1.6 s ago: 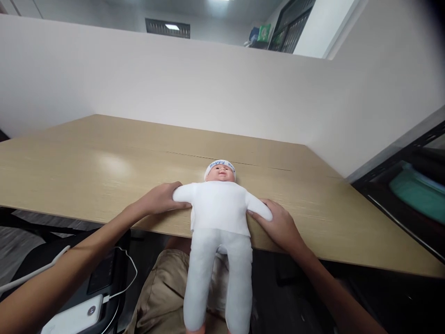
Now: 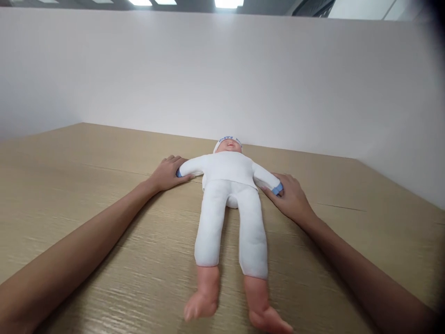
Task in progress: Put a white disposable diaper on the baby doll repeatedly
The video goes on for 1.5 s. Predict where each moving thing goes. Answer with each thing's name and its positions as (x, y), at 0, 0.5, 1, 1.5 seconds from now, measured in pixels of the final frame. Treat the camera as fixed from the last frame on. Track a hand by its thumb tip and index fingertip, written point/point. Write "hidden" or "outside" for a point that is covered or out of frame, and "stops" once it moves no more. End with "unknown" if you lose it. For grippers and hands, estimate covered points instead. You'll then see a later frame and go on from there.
left hand: (194, 176)/(189, 165) (179, 178)/(178, 165) (171, 175)/(170, 172) (163, 177)/(162, 172)
right hand: (264, 186)/(268, 178) (280, 194)/(282, 180) (291, 196)/(286, 192) (293, 202)/(293, 189)

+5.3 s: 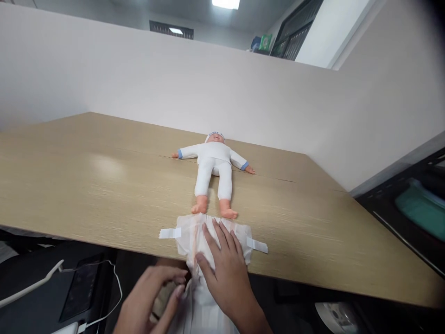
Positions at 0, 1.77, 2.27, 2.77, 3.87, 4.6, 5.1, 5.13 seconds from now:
baby doll in white outfit: (214, 162) (220, 153) (222, 153) (218, 154) (212, 163) stops
white disposable diaper: (210, 267) (209, 226) hidden hidden (209, 188) (209, 187) (211, 178) (211, 176)
left hand: (177, 286)/(187, 271) (229, 166)/(237, 159) (229, 163)/(238, 154) (226, 166)/(236, 157) (180, 193)/(195, 191) (190, 199)/(199, 186) (201, 172)/(201, 174) (202, 169)/(202, 170)
right hand: (201, 252)/(203, 226) (196, 197)/(201, 183) unknown

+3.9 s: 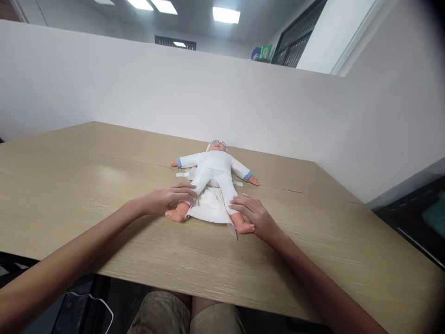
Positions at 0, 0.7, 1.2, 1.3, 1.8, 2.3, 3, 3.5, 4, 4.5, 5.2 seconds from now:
baby doll in white outfit: (214, 173) (215, 185) stops
white disposable diaper: (211, 202) (211, 201) (212, 191) (212, 189) (216, 172) (215, 177) (217, 190) (214, 194) (214, 194) (214, 195) (215, 188)
left hand: (178, 208)/(195, 206) (189, 215)/(200, 200) (202, 185)/(202, 186) (202, 181)/(203, 182) (214, 151)/(209, 158) (212, 153)/(208, 165) (228, 165)/(227, 165) (236, 189)/(232, 178) (234, 191)/(233, 175) (233, 190)/(234, 170) (207, 171)/(208, 166)
right hand: (242, 212)/(229, 208) (238, 217)/(228, 206) (233, 192)/(228, 195) (233, 189)/(228, 191) (231, 158)/(227, 161) (228, 164)/(225, 167) (242, 197)/(243, 196) (242, 197)/(249, 204) (236, 175)/(240, 183) (230, 170)/(231, 182) (238, 188)/(231, 175)

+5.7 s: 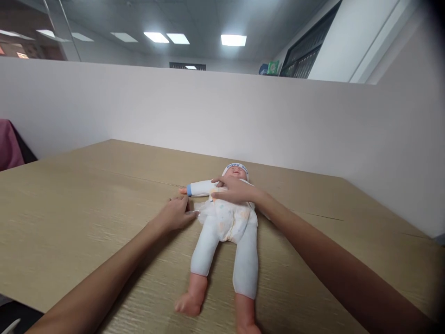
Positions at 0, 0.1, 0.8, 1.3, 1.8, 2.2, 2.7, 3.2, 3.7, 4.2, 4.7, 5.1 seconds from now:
left hand: (198, 211)/(189, 210) (197, 212)/(187, 212) (205, 187)/(196, 197) (229, 184)/(219, 197) (219, 191)/(217, 194) (220, 188)/(215, 196) (224, 243)/(222, 248) (232, 241)/(214, 240) (227, 242)/(218, 242) (227, 242)/(215, 236) (225, 239)/(215, 226) (223, 230)/(225, 224)
right hand: (212, 194)/(211, 182) (210, 194)/(208, 185) (209, 203)/(220, 211) (223, 194)/(230, 197) (224, 189)/(233, 197) (228, 190)/(231, 187) (236, 268)/(233, 273) (236, 247)/(241, 246) (235, 253)/(235, 245) (235, 246)/(243, 237) (242, 242)/(248, 239) (238, 240)/(237, 236)

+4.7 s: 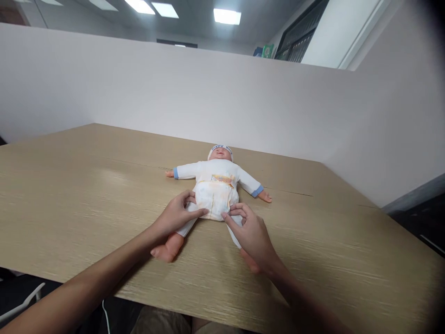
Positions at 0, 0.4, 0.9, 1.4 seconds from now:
left hand: (208, 210)/(201, 200) (206, 201)/(210, 198) (203, 193)/(201, 197) (194, 204)/(196, 185)
right hand: (224, 211)/(230, 210) (220, 209)/(220, 208) (222, 206)/(225, 210) (243, 223)/(242, 200)

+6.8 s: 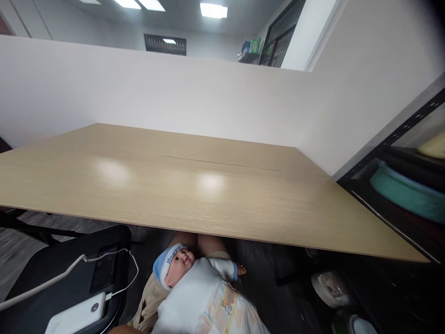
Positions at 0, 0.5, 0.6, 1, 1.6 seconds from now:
white disposable diaper: (229, 314) (229, 314) (229, 314) (229, 314) (234, 326)

